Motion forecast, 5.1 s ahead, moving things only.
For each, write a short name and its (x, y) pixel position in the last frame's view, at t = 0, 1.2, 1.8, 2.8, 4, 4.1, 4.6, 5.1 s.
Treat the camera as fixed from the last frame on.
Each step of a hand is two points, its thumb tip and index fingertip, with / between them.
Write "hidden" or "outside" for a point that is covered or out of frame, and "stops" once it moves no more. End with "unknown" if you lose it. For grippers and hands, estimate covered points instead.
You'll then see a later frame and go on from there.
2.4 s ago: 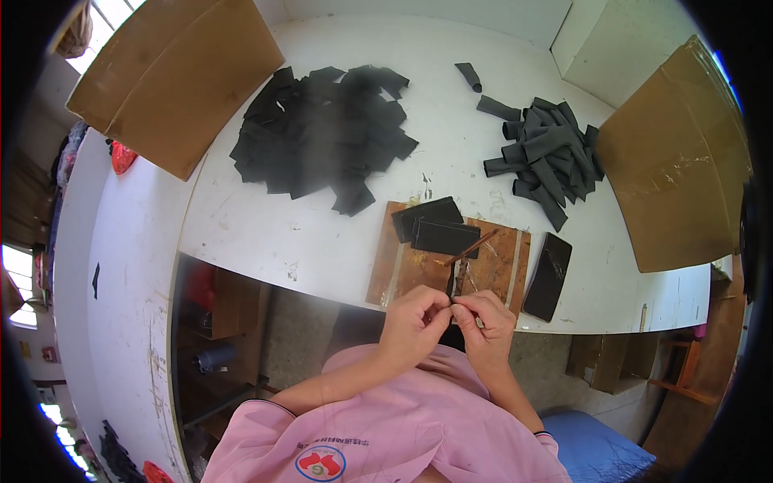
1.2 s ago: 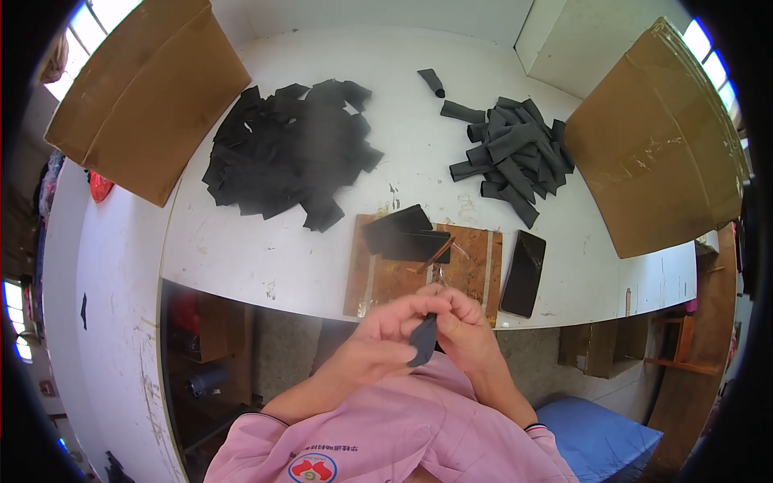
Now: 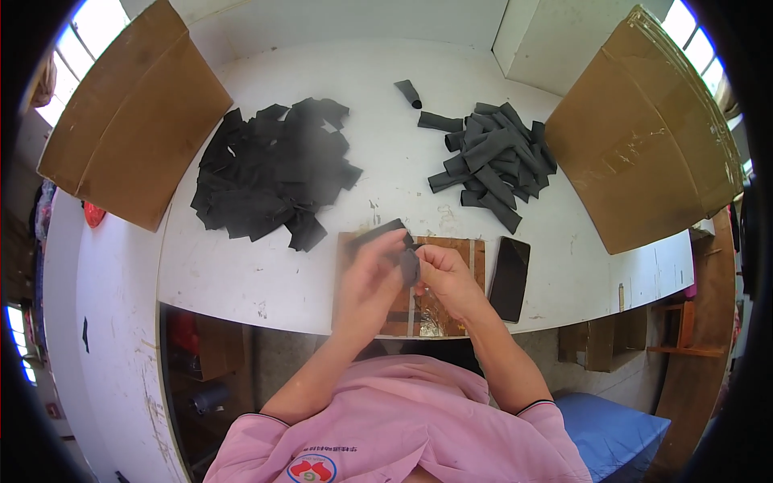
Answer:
black fabric sleeve: (408, 264) (401, 270) (524, 93) (477, 98) stops
black fabric sleeve: (406, 256) (406, 256) (410, 257) (406, 330) (404, 280) (412, 292) (418, 334) (411, 290)
left hand: (400, 264)/(401, 241) (370, 255)/(384, 251) (397, 254)/(397, 228) (369, 318)/(385, 294) (400, 319)/(395, 301) (398, 310)/(394, 295) (397, 360)/(420, 323) (398, 289)/(393, 272)
right hand: (413, 259)/(415, 275) (413, 276)/(423, 269) (488, 134)/(469, 146) (413, 321)/(416, 317) (403, 311)/(407, 309) (412, 310)/(413, 311) (419, 325)/(414, 327) (424, 289)/(428, 289)

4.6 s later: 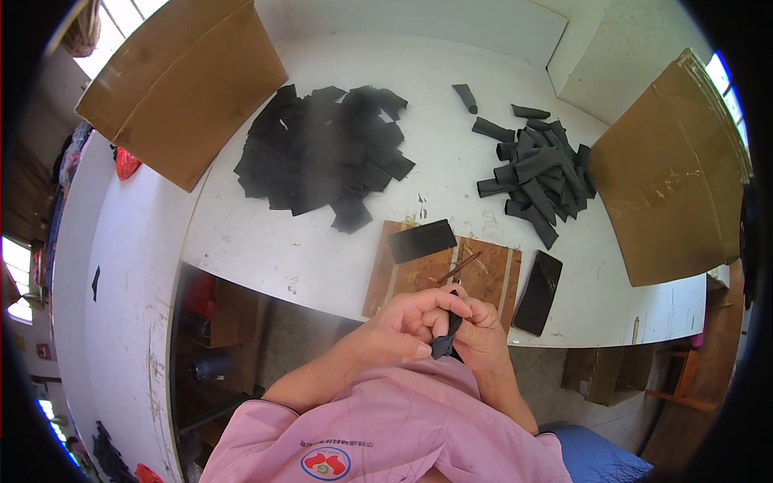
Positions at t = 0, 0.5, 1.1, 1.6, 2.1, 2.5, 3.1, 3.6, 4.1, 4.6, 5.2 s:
black fabric sleeve: (447, 332) (452, 286) (453, 241) (447, 260) (466, 265) (446, 260) (459, 269) (453, 268) (447, 262) (441, 256) (558, 170)
left hand: (433, 352)/(461, 318) (448, 280)/(445, 263) (424, 222)/(443, 207) (429, 252)/(453, 231) (452, 265)/(458, 250) (434, 267)/(435, 261) (473, 275)/(475, 264) (462, 273)/(469, 259) (472, 270)/(475, 264) (411, 231)/(429, 228) (425, 224)/(420, 214)
right hand: (459, 319)/(452, 321) (471, 284)/(476, 285) (471, 229)/(465, 247) (472, 246)/(465, 256) (471, 247)/(464, 253) (453, 275)/(469, 273) (454, 279)/(457, 275) (464, 275)/(468, 267) (453, 279)/(458, 274) (458, 278)/(465, 271) (538, 187)/(502, 205)

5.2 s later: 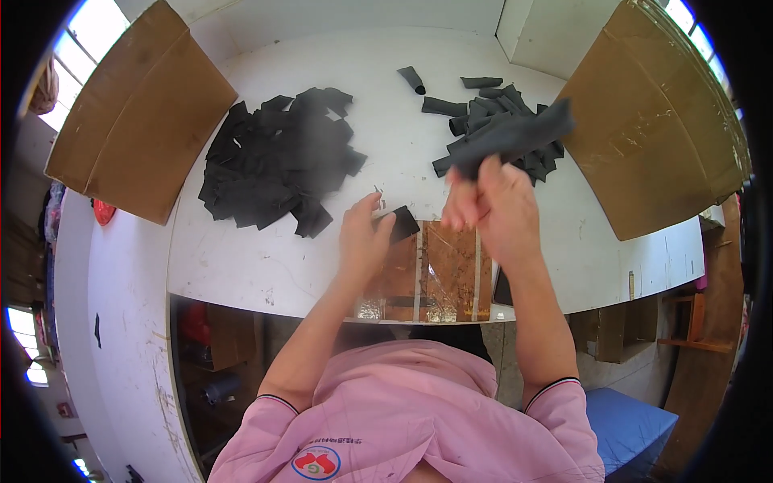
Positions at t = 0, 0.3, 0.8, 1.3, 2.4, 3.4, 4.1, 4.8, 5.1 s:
black fabric sleeve: (512, 138) (566, 181) stops
black fabric sleeve: (394, 226) (386, 225) (404, 304) (407, 322) (402, 282) (446, 246) (428, 280) (407, 272) (415, 238)
left hand: (387, 215)/(381, 206) (379, 225)/(374, 216) (401, 318)/(397, 299) (392, 304)/(392, 301) (394, 287)/(389, 274) (372, 304)/(382, 264) (408, 281)/(403, 264) (395, 267)/(394, 249) (388, 229)/(406, 208)
right hand: (484, 159)/(451, 185) (447, 266)/(438, 273) (409, 312)/(416, 301) (412, 316)/(418, 309) (407, 293)/(403, 298) (464, 233)/(465, 242) (433, 280)/(443, 274) (421, 269)/(434, 267) (430, 216)/(426, 231)

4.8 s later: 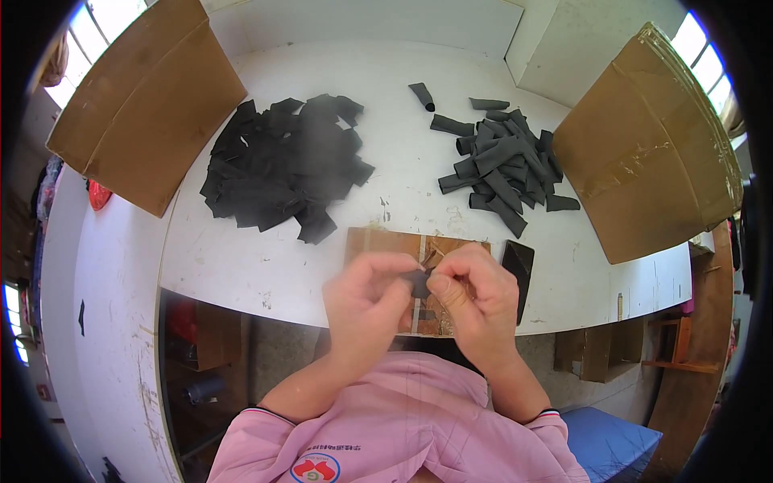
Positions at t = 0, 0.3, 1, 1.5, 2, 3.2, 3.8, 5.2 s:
black fabric sleeve: (418, 283) (425, 250) (418, 266) (412, 260) (404, 252) (404, 259) (406, 261) hidden
left hand: (406, 277)/(406, 260) (399, 241)/(417, 221) (408, 256)/(415, 233) (400, 256)/(413, 233) (393, 253)/(395, 252) (376, 243)/(384, 242) (394, 247)/(399, 243) (454, 286)/(448, 278)
right hand: (433, 280)/(445, 279) (441, 230)/(435, 244) (426, 251)/(423, 264) (419, 248)/(417, 262) (419, 274)/(442, 266) (416, 281)/(434, 276) (414, 274)/(431, 273) (459, 365)/(479, 364)

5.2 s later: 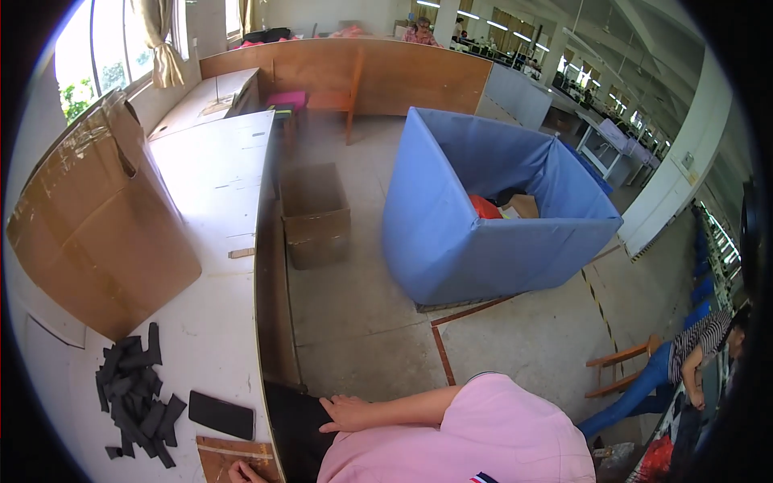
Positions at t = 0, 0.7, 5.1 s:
left hand: (243, 464)/(241, 463) outside/(250, 479) unknown
right hand: (323, 431)/(324, 402) (310, 429)/(309, 402) (335, 402)/(335, 392)

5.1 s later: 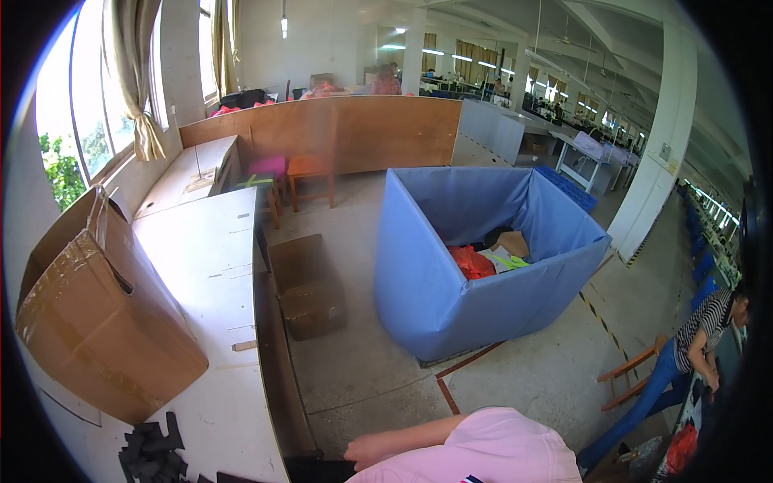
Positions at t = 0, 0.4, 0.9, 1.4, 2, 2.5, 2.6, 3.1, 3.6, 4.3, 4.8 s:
right hand: (352, 469)/(351, 460) (295, 444)/(230, 380) outside (596, 323)/(457, 226) (246, 368)/(169, 351) outside/(302, 474) outside/(298, 480) outside outside outside outside

